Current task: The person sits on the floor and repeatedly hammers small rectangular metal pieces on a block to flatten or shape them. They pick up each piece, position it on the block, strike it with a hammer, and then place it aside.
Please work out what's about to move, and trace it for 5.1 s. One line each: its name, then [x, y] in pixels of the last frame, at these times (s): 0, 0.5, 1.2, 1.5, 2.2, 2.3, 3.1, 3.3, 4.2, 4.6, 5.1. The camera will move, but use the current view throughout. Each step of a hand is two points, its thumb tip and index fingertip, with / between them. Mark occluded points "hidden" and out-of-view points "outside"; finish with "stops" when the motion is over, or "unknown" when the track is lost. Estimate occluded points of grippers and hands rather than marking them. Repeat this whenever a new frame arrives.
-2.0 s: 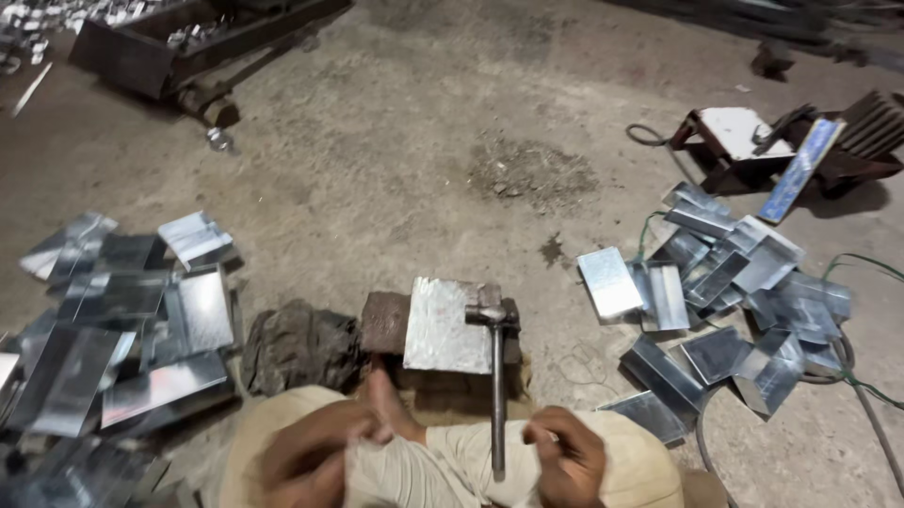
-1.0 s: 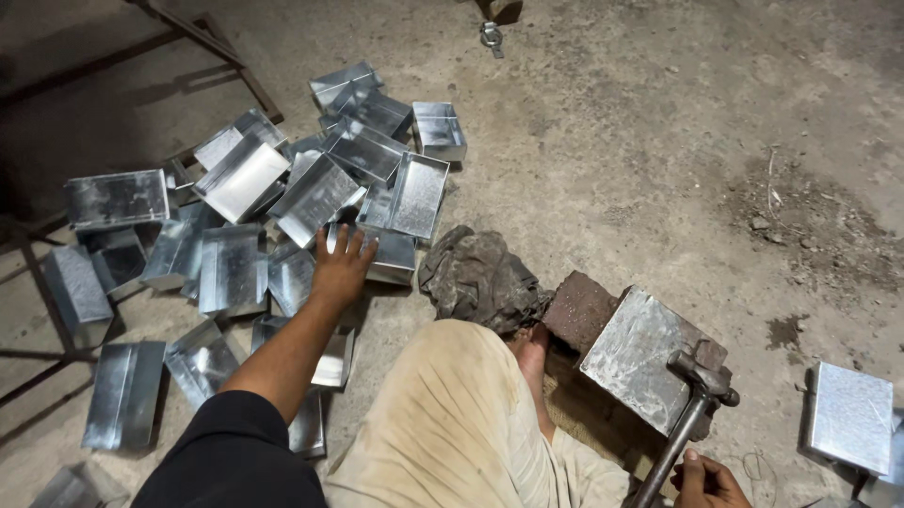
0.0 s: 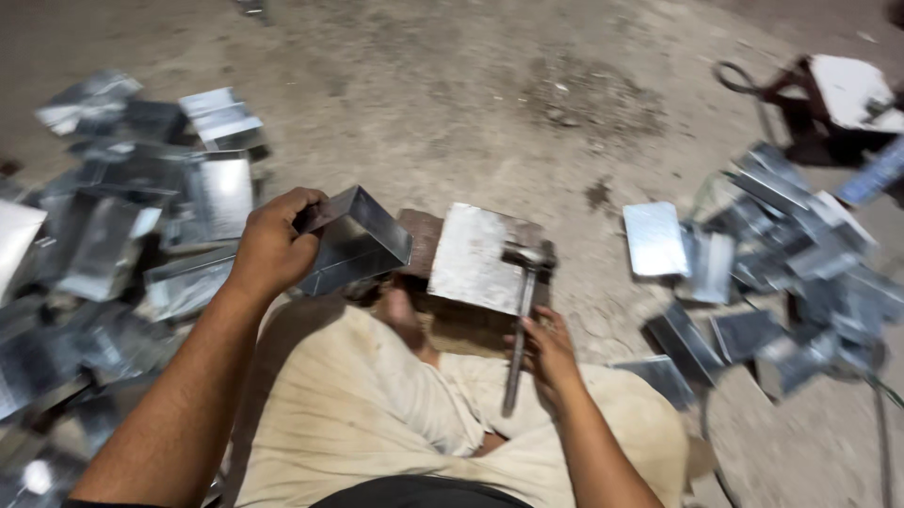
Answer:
ball-peen hammer: [524, 294] [531, 291] [537, 279] [584, 258] [650, 263] [759, 282] [551, 250] [556, 260] [556, 260] [552, 255] [578, 275]
rectangular sheet-metal tray: [349, 243] [445, 254] [447, 229] [447, 218] [425, 251] [424, 249] [428, 252] [434, 249] [480, 210] [480, 212] [461, 231]
left hand: [306, 235]/[324, 205] [427, 230]/[440, 219] [432, 278]/[448, 198] [434, 268]/[450, 193] [438, 249]/[411, 205] [435, 242]/[409, 206] [441, 246]/[416, 207] [445, 246]/[423, 206] [478, 262]/[454, 177] [480, 263]/[453, 178] [449, 277]/[457, 193]
right hand: [529, 325]/[538, 311] [521, 317]/[518, 305] [524, 315]/[526, 298] [569, 335]/[591, 304] [603, 336]/[642, 310] [648, 348]/[684, 327] [547, 313]/[556, 286] [547, 317]/[555, 293] [567, 331]/[576, 299] [569, 324]/[578, 295] [576, 341]/[588, 314]

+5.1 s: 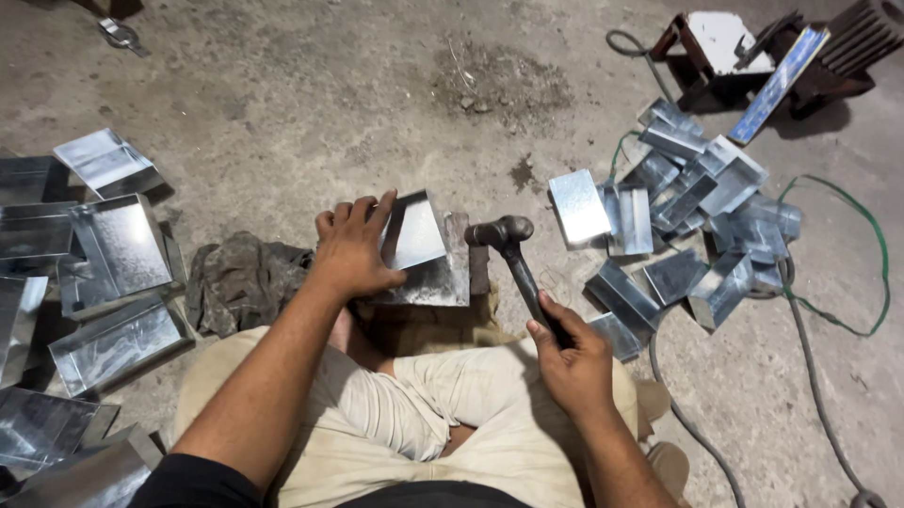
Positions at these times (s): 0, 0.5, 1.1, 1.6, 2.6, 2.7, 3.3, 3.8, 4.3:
ball-peen hammer: [516, 264] [470, 274] [520, 212] [428, 193] [409, 198] [423, 127] [421, 196] [488, 215] [515, 217]
rectangular sheet-metal tray: [395, 237] [379, 242] [406, 222] [428, 229] [428, 240] [431, 232] [427, 236] [426, 231] [379, 230]
left hand: [397, 281]/[388, 195] [389, 288]/[388, 205] [371, 220]/[364, 189] [401, 251]/[392, 203] [404, 239]/[394, 206] [404, 241]/[394, 207] [401, 241]/[387, 205] [387, 236]/[394, 197] [391, 223]/[400, 216]
right hand: [532, 321]/[539, 292] [491, 322]/[493, 296] [541, 278]/[552, 241] [469, 232]/[463, 196] [457, 251]/[445, 212] [461, 217]/[461, 174] [459, 247]/[452, 210] [488, 277]/[500, 234] [501, 235]/[511, 229]

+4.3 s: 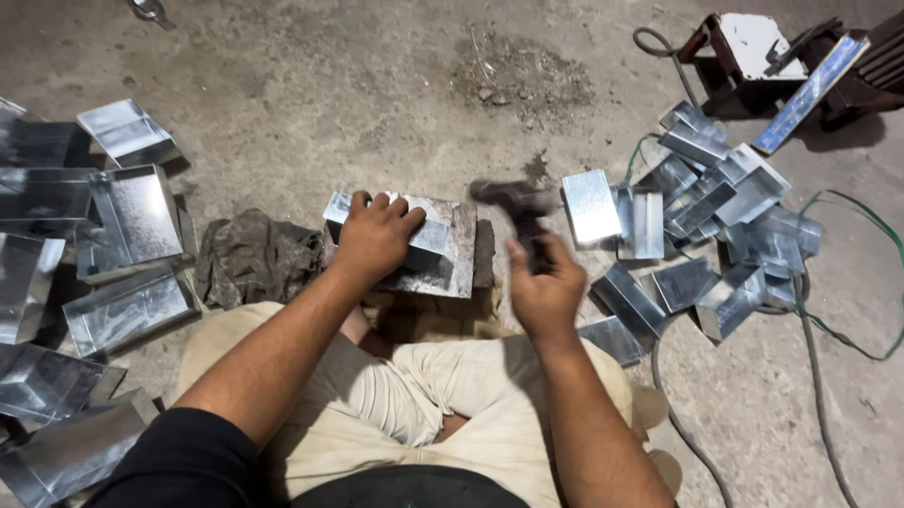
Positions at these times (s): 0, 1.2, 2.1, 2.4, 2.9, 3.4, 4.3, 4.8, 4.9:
ball-peen hammer: [525, 226] [474, 268] [525, 272] [496, 277] [534, 240] [513, 233] [532, 238] [497, 177] [457, 208]
rectangular sheet-metal tray: [391, 231] [397, 238] [416, 261] [427, 248] [398, 241] [399, 247] [429, 246] [454, 258] [453, 257]
left hand: [403, 225]/[412, 219] [412, 240]/[398, 201] [392, 222]/[390, 212] [408, 234]/[417, 211] [410, 238]/[416, 230] [412, 244]/[419, 237] [407, 253]/[421, 220] [427, 254]/[430, 221] [427, 249]/[429, 220]
right hand: [511, 242]/[521, 237] [475, 284]/[484, 267] [525, 290]/[536, 275] [489, 295]/[508, 276] [531, 260]/[544, 238] [509, 253]/[521, 235] [522, 255]/[536, 235] [493, 212]/[496, 200] [457, 226]/[463, 198]

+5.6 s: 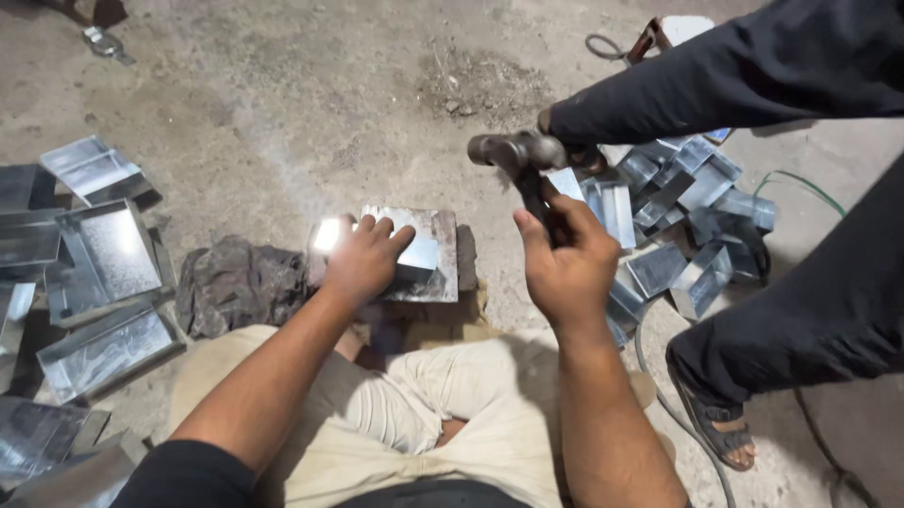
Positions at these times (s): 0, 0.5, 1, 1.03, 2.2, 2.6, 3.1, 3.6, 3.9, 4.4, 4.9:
ball-peen hammer: [530, 183] [483, 235] [510, 261] [509, 262] [580, 226] [465, 249] [461, 242] [473, 296] [477, 259] [456, 267] [467, 283]
rectangular sheet-metal tray: [379, 250] [371, 246] [384, 255] [383, 255] [340, 277] [352, 279] [349, 274] [379, 244] [372, 254] stops
left hand: [393, 246]/[406, 235] [383, 244]/[397, 233] [399, 303]/[386, 219] [396, 303]/[388, 220] [353, 264]/[337, 239] [365, 268]/[331, 234] [364, 262]/[328, 230] [378, 289]/[375, 212] [390, 291]/[367, 219] [389, 292]/[372, 219] [405, 256]/[368, 214]
right hand: [521, 212]/[536, 194] [482, 258]/[492, 240] [510, 288]/[521, 276] [503, 289]/[512, 278] [562, 263]/[583, 250] [466, 264]/[476, 254] [454, 266]/[464, 262] [465, 300]/[474, 279] [479, 289]/[488, 255] [459, 300]/[464, 274] [469, 305]/[476, 278]

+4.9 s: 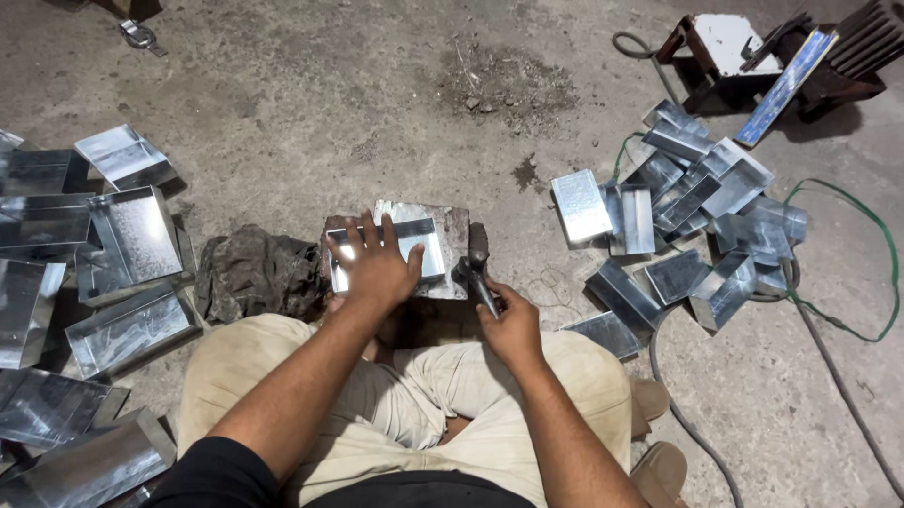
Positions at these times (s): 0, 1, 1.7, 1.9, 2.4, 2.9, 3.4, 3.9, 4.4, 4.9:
ball-peen hammer: [479, 282] [478, 277] [475, 279] [477, 287] [459, 272] [439, 256] [454, 282] [473, 267] [466, 286] [505, 232]
rectangular sheet-metal tray: [386, 253] [393, 245] [389, 242] [380, 238] [435, 298] [661, 266] stops
rectangular sheet-metal tray: [92, 463] [92, 463] [92, 463] hidden hidden hidden hidden [98, 458] [133, 349] [398, 236]
left hand: [419, 254]/[383, 211] [411, 284]/[393, 206] [399, 283]/[376, 210] [393, 280]/[359, 208] [436, 340]/[475, 257] [560, 302]/[576, 255] [128, 367]/[99, 361] [182, 430]/[163, 379] [111, 335]/[107, 322] [375, 235]/[372, 205]
right hand: [480, 305]/[488, 278] [479, 305]/[487, 283] [476, 317]/[487, 280] [476, 324]/[488, 301] [460, 310]/[452, 282] [446, 311]/[463, 270] [459, 326]/[468, 301] [471, 319]/[488, 278] [470, 320]/[469, 304] [509, 302]/[526, 262]

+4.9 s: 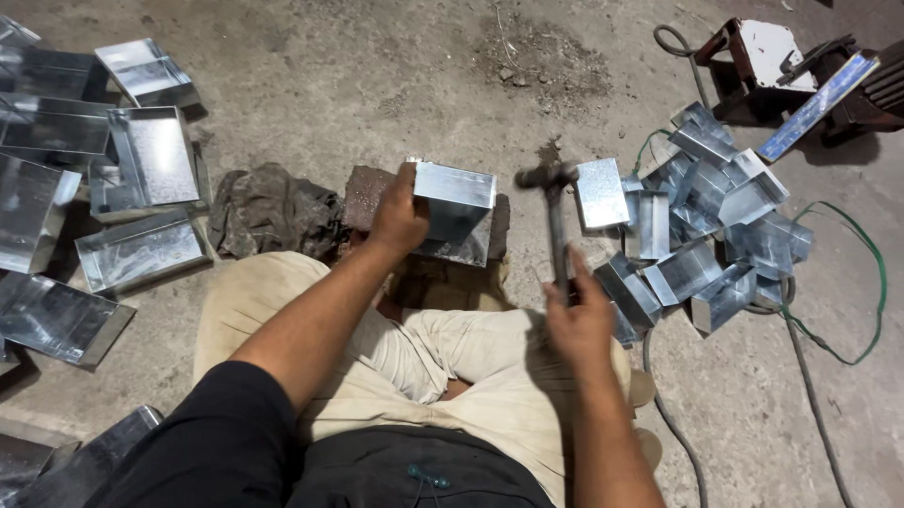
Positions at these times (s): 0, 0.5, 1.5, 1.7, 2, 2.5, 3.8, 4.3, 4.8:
ball-peen hammer: [555, 219] [471, 182] [505, 199] [548, 236] [553, 252] [544, 253] [682, 209] [530, 224] [522, 229]
rectangular sheet-metal tray: [452, 205] [463, 215] [460, 216] [459, 229] [456, 235] [430, 211] [407, 232] stops
left hand: [416, 200]/[418, 169] [431, 213]/[427, 189] [432, 203]/[424, 180] [435, 204]/[429, 176] [436, 208]/[434, 179] [428, 186]/[416, 166] [420, 223]/[382, 178] [422, 224]/[387, 189] [415, 241]/[384, 164]
right hand: [547, 289]/[570, 252] [509, 257]/[511, 208] [509, 285]/[534, 238] [532, 291]/[550, 264] [535, 297]/[554, 274] [535, 304]/[558, 274] [632, 282]/[645, 272] [529, 280]/[540, 250] [524, 276]/[536, 249]

